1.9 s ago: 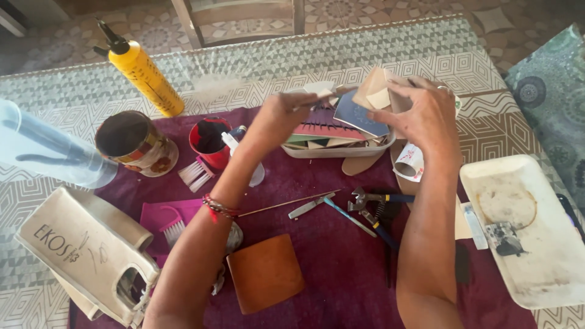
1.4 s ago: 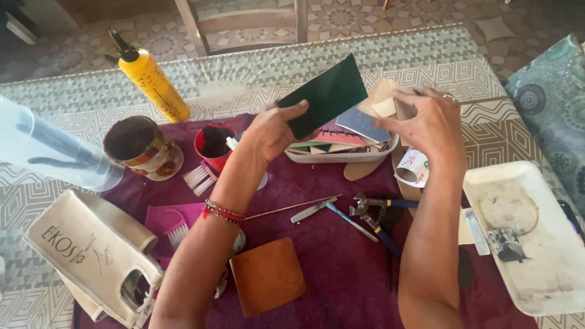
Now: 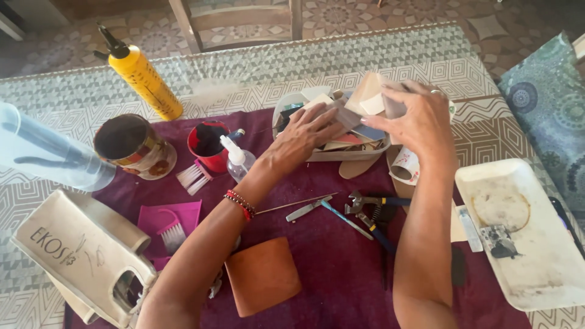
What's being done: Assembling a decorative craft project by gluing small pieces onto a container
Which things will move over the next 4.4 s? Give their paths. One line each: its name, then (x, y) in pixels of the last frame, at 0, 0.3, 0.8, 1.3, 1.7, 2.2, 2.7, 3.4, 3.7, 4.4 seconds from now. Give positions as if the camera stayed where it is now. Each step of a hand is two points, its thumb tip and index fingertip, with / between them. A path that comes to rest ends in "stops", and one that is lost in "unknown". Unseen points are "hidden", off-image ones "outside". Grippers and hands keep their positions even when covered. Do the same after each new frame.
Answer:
stack of tile pieces: (371, 102) (359, 105) (338, 110) (337, 111) (340, 111) (338, 112) (340, 111) (337, 116) (330, 119) (324, 118)
left hand: (317, 135)/(343, 126) (315, 132)/(336, 122) (291, 117)/(305, 109) (299, 141)/(299, 138) (307, 154)/(307, 142) (286, 100)/(298, 93) (308, 142)/(301, 133) (311, 140)/(300, 130) (329, 109)/(310, 116) (324, 112)/(311, 114)
right hand: (361, 118)/(385, 90) (347, 123)/(366, 93) (327, 127)/(343, 102) (315, 144)/(345, 90) (325, 146)/(345, 93) (328, 147)/(346, 93) (328, 145)/(345, 94) (335, 150)/(344, 99) (338, 153)/(340, 92) (329, 149)/(326, 98)

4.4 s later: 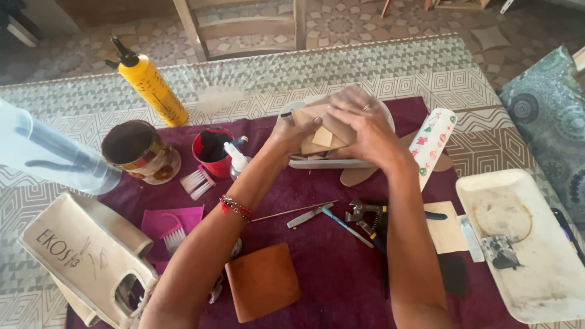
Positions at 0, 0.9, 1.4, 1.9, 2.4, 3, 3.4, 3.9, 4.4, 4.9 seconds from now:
stack of tile pieces: (325, 128) (373, 88) (445, 88) (440, 88) (448, 87) (439, 86) (444, 87) (389, 97) (343, 120) (341, 125)
white rectangular tile: hidden hidden (361, 143) (363, 137) (357, 116) (322, 90) (316, 73) (325, 86) (232, 227) (220, 298)
left hand: (325, 122)/(313, 123) (354, 92)/(343, 99) (350, 113)/(346, 121) (356, 160)/(348, 144) (354, 112)/(350, 115) (300, 81)/(303, 81) (295, 60)/(296, 73) (303, 89)/(304, 76) (259, 282)/(277, 252) outside/(274, 328)
right hand: (330, 158)/(327, 109) (373, 87)/(376, 83) (456, 84)/(451, 83) (445, 83)/(448, 83) (456, 85)/(457, 81) (442, 82)/(446, 79) (447, 86)/(453, 79) (388, 97)/(399, 85) (342, 117)/(356, 108) (343, 118)/(346, 118)

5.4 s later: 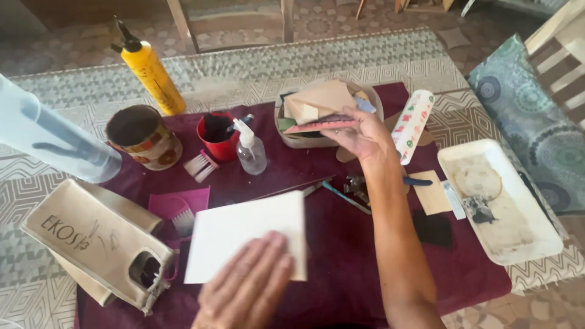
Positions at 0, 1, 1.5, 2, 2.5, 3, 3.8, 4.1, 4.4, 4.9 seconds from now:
stack of tile pieces: (324, 103) (314, 99) (314, 105) (338, 112) (331, 109) stops
white rectangular tile: (247, 238) (347, 238) (341, 233) (312, 203) (284, 218) stops
cream EKOS canvas bag: (97, 243) (97, 243) (97, 243) (97, 243) (97, 243) (99, 240) (86, 243) (107, 245) (104, 258) (91, 256)
metal tweezers: (311, 189) (311, 189) (311, 189) (311, 189) (291, 173) (284, 161) hidden hidden hidden (171, 226)
thin wooden skewer: (292, 188) (292, 188) (292, 188) (292, 188) (292, 188) (292, 188) (256, 192) (241, 188) (209, 203) (22, 291)
left hand: (284, 293)/(293, 259) (353, 273)/(352, 265) (374, 265)/(376, 248) (344, 238)/(342, 213) (235, 257)/(235, 227) (151, 304)/(151, 280) (28, 221)/(32, 235) (43, 227)/(45, 244) (36, 239)/(44, 255) (30, 247)/(29, 248)
right hand: (341, 110)/(337, 106) (323, 145)/(326, 143) (267, 96)/(291, 101) (317, 94)/(322, 104) (310, 174)/(293, 170) (291, 168)/(285, 152) (281, 182)/(273, 183) (271, 178)/(270, 177) (213, 213)/(198, 219) (141, 293)/(140, 286)

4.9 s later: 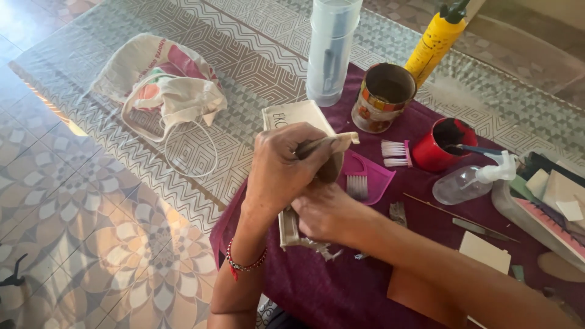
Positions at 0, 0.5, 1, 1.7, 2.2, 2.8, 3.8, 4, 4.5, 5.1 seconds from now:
cream EKOS canvas bag: (306, 164) (300, 168) (298, 172) (298, 167) (306, 166) (316, 164) (315, 157) (315, 154) (311, 145) (293, 132)
left hand: (336, 144)/(332, 144) (320, 146)/(320, 146) (316, 148)/(314, 148) (325, 153)/(324, 151) (314, 134)/(312, 133) (328, 127)/(326, 126) (348, 137)/(348, 133) (353, 138)/(352, 136) (341, 139)/(339, 140) (318, 133)/(317, 129)
right hand: (299, 216)/(300, 209) (304, 209)/(293, 210) (337, 202)/(328, 192) (298, 191)/(295, 194) (333, 171)/(328, 171) (351, 165)/(346, 168) (325, 202)/(345, 194) (331, 184)/(327, 182) (328, 176)/(327, 176) (342, 179)/(342, 181)

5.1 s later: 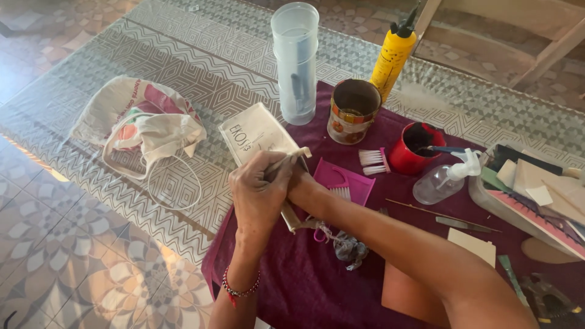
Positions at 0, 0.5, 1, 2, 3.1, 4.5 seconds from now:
white rectangular tile: (473, 250) (473, 250) (473, 250) (473, 250) (473, 250) (487, 290)
cream EKOS canvas bag: (269, 159) (265, 162) (265, 157) (257, 157) (259, 149) (271, 166)
brass-tipped glass cutter: hidden hidden hidden (271, 141) outside (539, 287)
left hand: (291, 159)/(289, 156) (285, 153)/(281, 152) (292, 160)/(289, 158) (247, 103)/(243, 102) (297, 187)/(295, 190) outside/(480, 261)
right hand: (328, 195)/(328, 197) (319, 197)/(321, 200) (280, 177)/(285, 181) (268, 155)/(264, 156) outside (530, 269)/(516, 254)

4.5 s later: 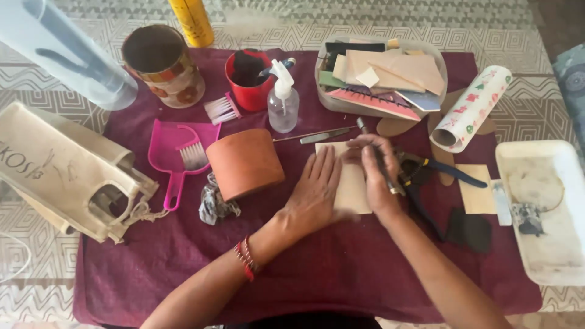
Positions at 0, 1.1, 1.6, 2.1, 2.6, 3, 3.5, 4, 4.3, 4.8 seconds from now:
white rectangular tile: (347, 181) (341, 173) (339, 169) (334, 180) (314, 176) (315, 171) (316, 166) stops
brass-tipped glass cutter: (379, 157) (386, 160) (388, 166) (372, 167) (327, 159) (316, 155) (317, 164) (313, 163) stops
left hand: (358, 223)/(340, 158) (350, 264)/(360, 216) (371, 216)/(376, 180) (325, 230)/(361, 204) (315, 221)/(311, 202) (316, 230)/(308, 201) stops
right hand: (367, 146)/(358, 138) (373, 150)/(376, 135) (374, 153)/(376, 143) (367, 152)/(355, 149) (330, 142)/(322, 164) (319, 147)/(312, 165) (318, 155)/(314, 177) (309, 156)/(307, 173) (308, 156)/(308, 173) (303, 153)/(304, 173)

